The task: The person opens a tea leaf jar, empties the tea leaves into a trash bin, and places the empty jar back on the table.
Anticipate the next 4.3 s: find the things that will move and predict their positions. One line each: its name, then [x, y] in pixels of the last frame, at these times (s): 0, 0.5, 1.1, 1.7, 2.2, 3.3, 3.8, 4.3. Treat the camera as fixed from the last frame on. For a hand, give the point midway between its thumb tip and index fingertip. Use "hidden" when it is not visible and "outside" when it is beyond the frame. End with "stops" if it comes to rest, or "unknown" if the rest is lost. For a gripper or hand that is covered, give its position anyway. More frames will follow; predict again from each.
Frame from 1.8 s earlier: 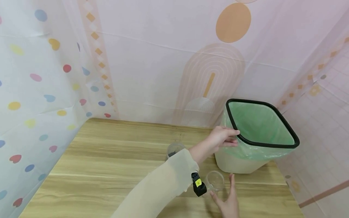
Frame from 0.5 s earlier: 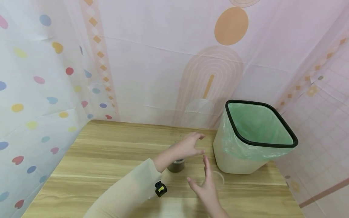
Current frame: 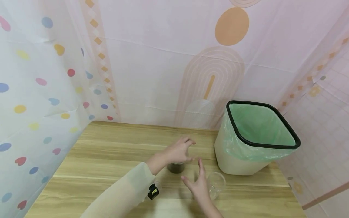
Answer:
clear jar of dark tea leaves: [176, 165] [176, 165] [179, 160] [180, 164] [182, 170] [183, 167] [181, 165] [176, 167]
clear round jar lid: [178, 153] [178, 153] [180, 154] [180, 160] [180, 167] [183, 167] [178, 165] [172, 163]
left hand: [187, 150] [178, 155] [172, 153] [174, 159] [175, 166] [178, 164] [170, 162] [162, 161]
right hand: [182, 166] [179, 165] [175, 162] [173, 163] [172, 169] [175, 170] [174, 167] [172, 171]

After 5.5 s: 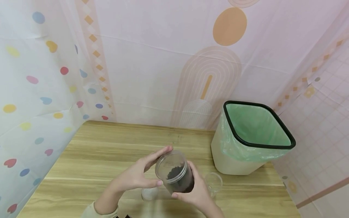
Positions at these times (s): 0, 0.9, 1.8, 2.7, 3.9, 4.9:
clear jar of dark tea leaves: [177, 175] [178, 169] [177, 174] [177, 180] [178, 178] [185, 175]
clear round jar lid: [171, 166] [171, 160] [170, 166] [171, 170] [169, 170] [164, 163]
left hand: [158, 163] [160, 156] [161, 160] [161, 167] [165, 167] [160, 160]
right hand: [169, 175] [172, 170] [170, 175] [170, 180] [170, 178] [178, 174]

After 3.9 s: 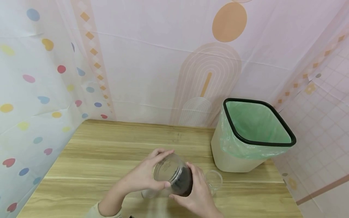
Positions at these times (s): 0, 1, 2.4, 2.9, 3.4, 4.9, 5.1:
clear jar of dark tea leaves: [177, 177] [185, 173] [192, 177] [193, 176] [194, 176] [222, 175] [226, 176]
clear round jar lid: [168, 169] [163, 162] [147, 166] [144, 168] [143, 169] stops
left hand: [165, 166] [159, 159] [140, 163] [138, 166] [137, 167] [168, 146] [174, 142]
right hand: [170, 177] [178, 173] [183, 178] [184, 177] [185, 178] [212, 177] [215, 178]

